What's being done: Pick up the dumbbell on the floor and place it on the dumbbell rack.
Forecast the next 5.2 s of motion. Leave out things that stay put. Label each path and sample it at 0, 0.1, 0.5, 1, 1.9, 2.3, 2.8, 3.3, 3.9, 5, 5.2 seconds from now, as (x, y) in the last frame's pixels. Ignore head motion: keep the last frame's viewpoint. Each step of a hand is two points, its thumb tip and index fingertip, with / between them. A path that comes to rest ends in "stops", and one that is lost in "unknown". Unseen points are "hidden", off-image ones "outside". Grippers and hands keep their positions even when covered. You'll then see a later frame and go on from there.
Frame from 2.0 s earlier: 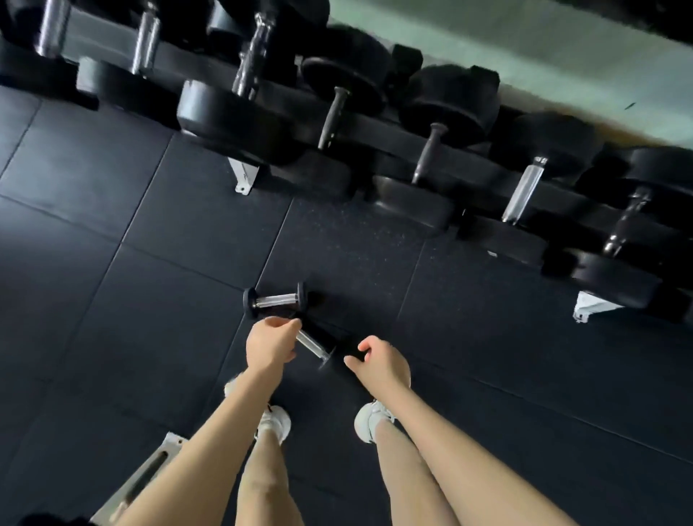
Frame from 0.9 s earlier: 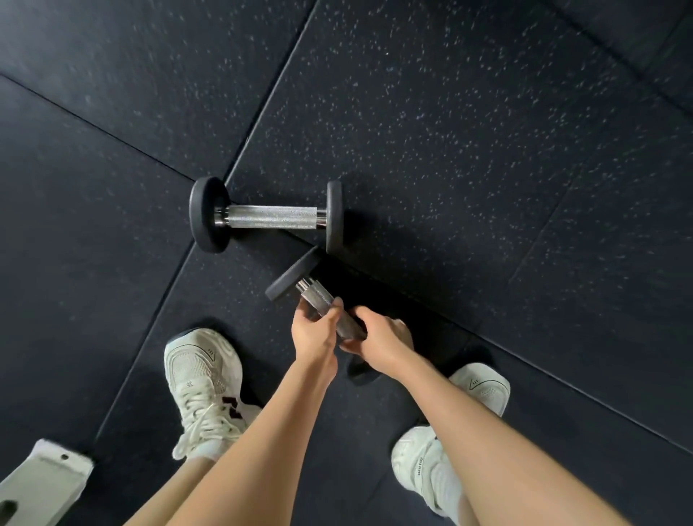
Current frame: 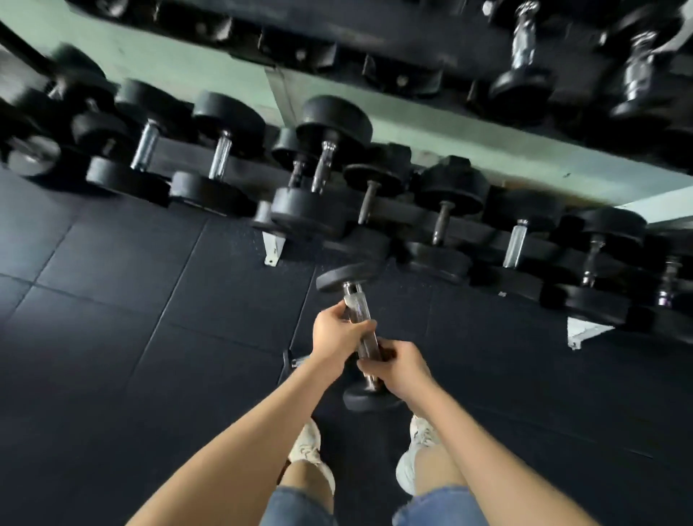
small black dumbbell with straight chrome handle: (362, 336) (370, 312) (419, 167) (415, 34) (412, 14) stops
small black dumbbell with straight chrome handle: (298, 362) (298, 362) (298, 362) (298, 362) (298, 362) (298, 362) (298, 362) (298, 362) (312, 359) (202, 277) (175, 198)
left hand: (375, 326)/(366, 319) (386, 307)/(377, 298) (446, 156)/(415, 142) (428, 26)/(415, 17) (405, 9)/(381, 10) (326, 114)/(319, 106) (272, 321)/(267, 322) (302, 363)/(300, 372) (307, 355)/(309, 360) (201, 251)/(190, 255) (176, 172)/(168, 179)
right hand: (355, 363)/(355, 353) (356, 345)/(358, 334) (405, 193)/(403, 186) (405, 49)/(406, 56) (409, 24)/(430, 30) (374, 140)/(399, 135) (322, 338)/(331, 327) (315, 356)/(318, 344) (320, 360)/(316, 353) (200, 293)/(216, 290) (166, 215)/(181, 224)

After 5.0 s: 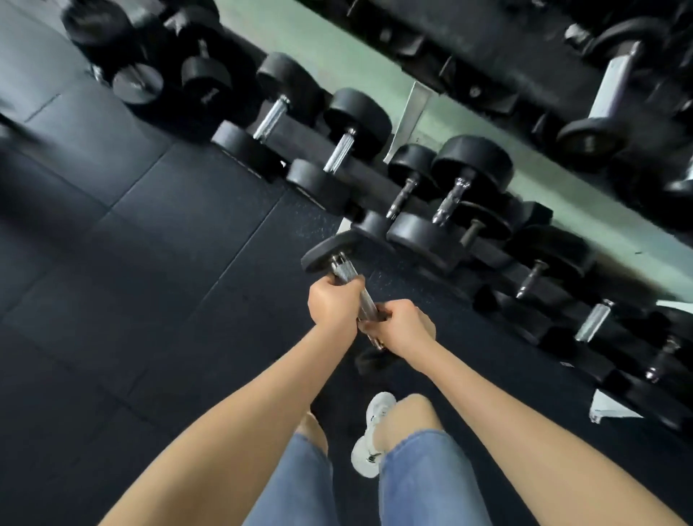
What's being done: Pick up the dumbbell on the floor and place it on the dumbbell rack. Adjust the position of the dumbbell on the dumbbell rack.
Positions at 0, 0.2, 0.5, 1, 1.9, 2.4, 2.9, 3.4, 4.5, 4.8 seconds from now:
small black dumbbell with straight chrome handle: (611, 89) (611, 89) (611, 89) (611, 89) (611, 89) (611, 89) (611, 89) (614, 98) (600, 100) (600, 100)
small black dumbbell with straight chrome handle: (356, 300) (373, 230) (416, 106) (484, 25) (512, 37) (511, 37) stops
left hand: (362, 275)/(357, 279) (380, 205)/(372, 212) (425, 91)/(420, 92) (497, 9)/(495, 5) (536, 23)/(524, 27) (532, 24)/(530, 16) (609, 47)/(591, 62) (633, 87)/(616, 90) outside outside
right hand: (357, 318)/(364, 314) (368, 249)/(377, 260) (413, 131)/(421, 142) (474, 42)/(472, 54) (503, 43)/(501, 50) (500, 41)/(497, 50) (621, 87)/(624, 103) (605, 104)/(600, 120) outside outside/(682, 173)

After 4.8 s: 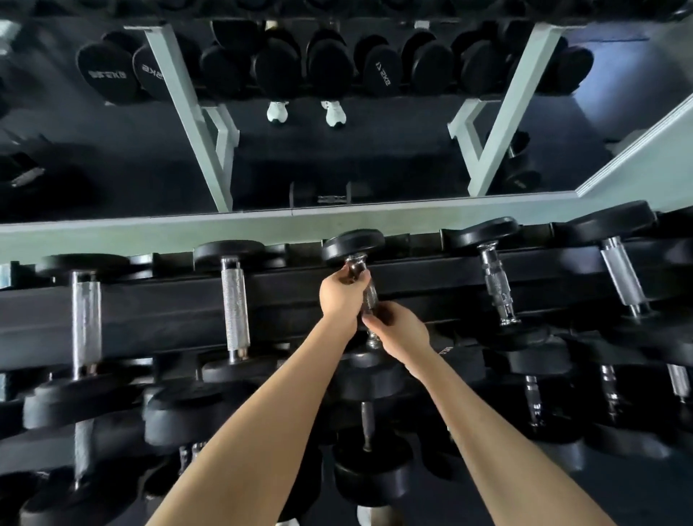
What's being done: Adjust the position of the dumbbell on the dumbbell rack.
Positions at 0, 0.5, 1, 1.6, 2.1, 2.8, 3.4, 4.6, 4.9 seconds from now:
left hand: (367, 274)/(362, 274) (378, 271)/(363, 265) (380, 270)/(374, 269) (478, 267)/(462, 262) (510, 264)/(505, 264) (588, 265)/(570, 265) (629, 252)/(624, 250) (674, 271)/(640, 263) outside
right hand: (365, 312)/(368, 313) (372, 310)/(376, 329) (375, 310)/(373, 321) (511, 297)/(512, 302) (499, 295)/(505, 317) (648, 270)/(646, 269) (619, 273)/(608, 283) outside outside

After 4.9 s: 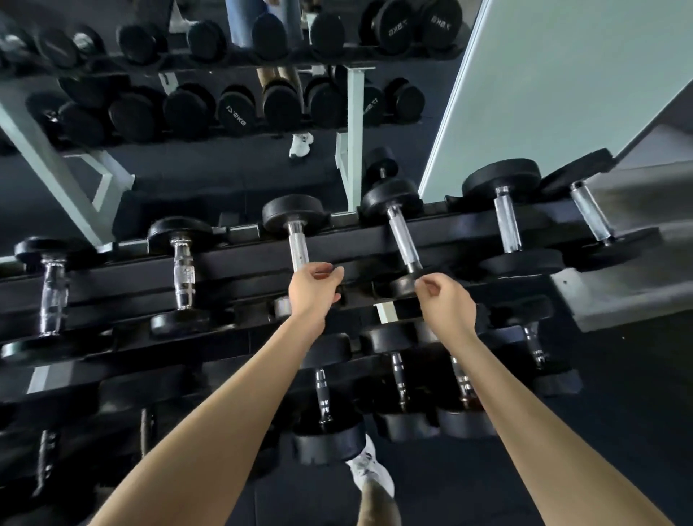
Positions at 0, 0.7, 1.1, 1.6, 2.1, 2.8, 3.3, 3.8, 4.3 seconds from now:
left hand: (339, 268)/(332, 267) (408, 224)/(403, 227) (408, 229)/(402, 233) (412, 214)/(402, 219) (517, 195)/(508, 209) (505, 202)/(503, 206) (502, 198)/(499, 209) (587, 194)/(558, 199) (593, 193)/(587, 191)
right hand: (420, 279)/(419, 281) (405, 255)/(406, 263) (408, 250)/(404, 264) (482, 227)/(482, 225) (501, 245)/(507, 248) (503, 247)/(502, 246) (584, 198)/(581, 198) (587, 215)/(574, 223) (583, 215)/(587, 224)

